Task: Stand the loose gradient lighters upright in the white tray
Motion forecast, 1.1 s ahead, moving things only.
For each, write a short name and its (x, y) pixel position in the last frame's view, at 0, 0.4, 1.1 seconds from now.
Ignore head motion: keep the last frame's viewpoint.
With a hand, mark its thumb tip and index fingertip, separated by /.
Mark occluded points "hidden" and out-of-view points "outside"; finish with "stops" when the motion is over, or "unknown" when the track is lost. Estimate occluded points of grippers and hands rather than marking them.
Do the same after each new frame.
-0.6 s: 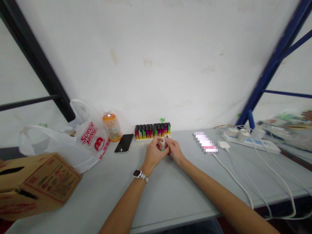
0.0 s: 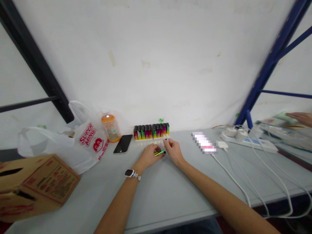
right hand: (164, 141)/(168, 148) (164, 141)/(168, 149) (166, 138)/(163, 141)

